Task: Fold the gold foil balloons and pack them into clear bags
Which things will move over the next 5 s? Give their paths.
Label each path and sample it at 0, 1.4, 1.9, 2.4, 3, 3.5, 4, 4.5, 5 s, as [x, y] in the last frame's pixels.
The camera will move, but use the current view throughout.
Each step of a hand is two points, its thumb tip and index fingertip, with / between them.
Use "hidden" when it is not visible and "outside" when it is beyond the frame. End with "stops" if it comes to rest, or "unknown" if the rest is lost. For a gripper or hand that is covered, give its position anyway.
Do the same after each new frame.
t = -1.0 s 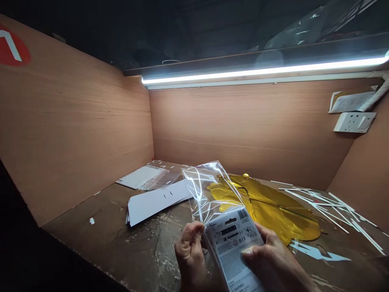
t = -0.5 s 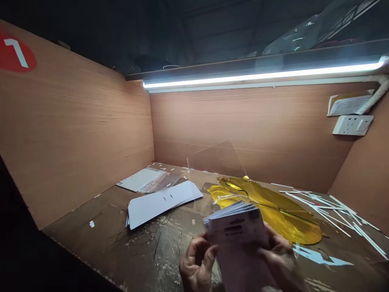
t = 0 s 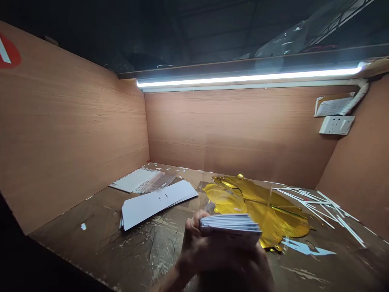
stack of packaged balloon cards: [230, 239] [223, 234] [224, 233] [209, 222] [207, 221] [199, 224] [198, 221] stops
clear plastic bag: [231, 203] [224, 232] [224, 231] [209, 228] [207, 232] [200, 237] [199, 235] [197, 235] [199, 237]
left hand: [226, 236]/[216, 230] [221, 247]/[219, 238] [218, 236]/[218, 222] unknown
right hand: [237, 249]/[232, 230] [236, 248]/[230, 245] [241, 231]/[232, 218] [219, 220]/[221, 208] [218, 239]/[208, 229] [211, 242]/[203, 237] [205, 239]/[203, 241] [212, 231]/[209, 234] [220, 243]/[219, 231]

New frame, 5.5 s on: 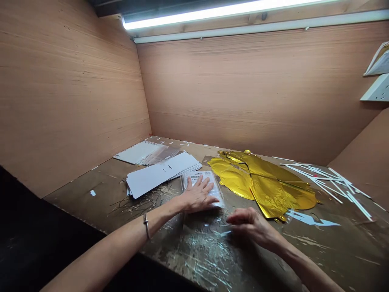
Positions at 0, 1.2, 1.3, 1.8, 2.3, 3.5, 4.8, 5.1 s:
clear plastic bag: [205, 206] [202, 203] [202, 202] [200, 201] [199, 199] [203, 207] [200, 207] [202, 203]
left hand: [221, 199]/[217, 184] [202, 238]/[201, 231] [201, 240]/[200, 228] [201, 242]/[198, 239] [190, 221]/[189, 218] [218, 186]/[214, 179] [210, 191]/[213, 180] [208, 228]/[206, 199]
right hand: [233, 227]/[229, 227] [211, 210]/[207, 213] [214, 210]/[209, 213] [198, 204]/[196, 207] [194, 207]/[198, 211] [225, 217]/[224, 216] unknown

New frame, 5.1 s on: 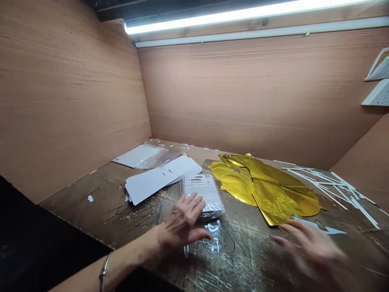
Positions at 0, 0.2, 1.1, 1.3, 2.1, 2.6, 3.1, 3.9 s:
stack of packaged balloon cards: [203, 196] [202, 195] [204, 196] [203, 195] [204, 196] [204, 195] [211, 180] [207, 186]
clear plastic bag: [204, 211] [204, 209] [205, 210] [206, 209] [206, 210] [206, 209] [213, 180] [209, 182]
left hand: [210, 238]/[207, 207] [210, 224]/[210, 211] [197, 215]/[208, 211] [197, 212]/[205, 204] [195, 223]/[203, 206] [182, 237]/[194, 238] [191, 180]/[199, 178] [182, 146]/[188, 150]

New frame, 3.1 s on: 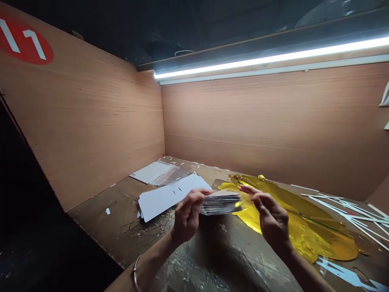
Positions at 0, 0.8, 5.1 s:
stack of packaged balloon cards: [219, 203] [216, 209] outside
clear plastic bag: [221, 203] [218, 205] outside
left hand: [201, 201]/[208, 200] [193, 167]/[198, 171] outside
right hand: [254, 199]/[250, 200] [244, 174]/[240, 179] unknown

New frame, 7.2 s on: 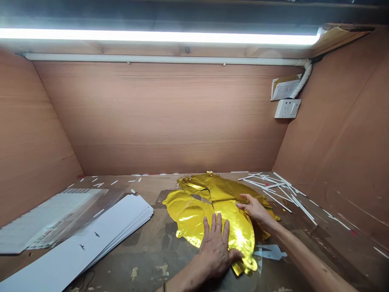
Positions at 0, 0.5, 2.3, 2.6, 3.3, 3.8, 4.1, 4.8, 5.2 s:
gold foil balloon: [234, 227] [233, 225] [201, 271] [203, 282] outside outside outside outside outside
left hand: [241, 250]/[229, 222] [221, 225]/[217, 208] [148, 205]/[154, 204] unknown

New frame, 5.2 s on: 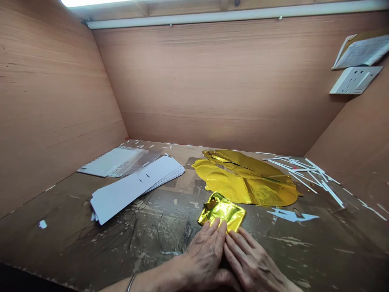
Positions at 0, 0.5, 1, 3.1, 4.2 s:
gold foil balloon: [222, 217] [225, 213] [227, 214] [232, 207] hidden
white folding insert card: [139, 186] [139, 186] [139, 186] [180, 204] [199, 227]
left hand: [240, 286]/[229, 226] [212, 223]/[217, 214] [216, 213]/[215, 206] [140, 214]/[154, 204] [200, 256]/[198, 214]
right hand: [234, 257]/[220, 244] [240, 225]/[234, 227] [239, 222]/[239, 218] [237, 205]/[238, 214] [208, 215]/[208, 219]

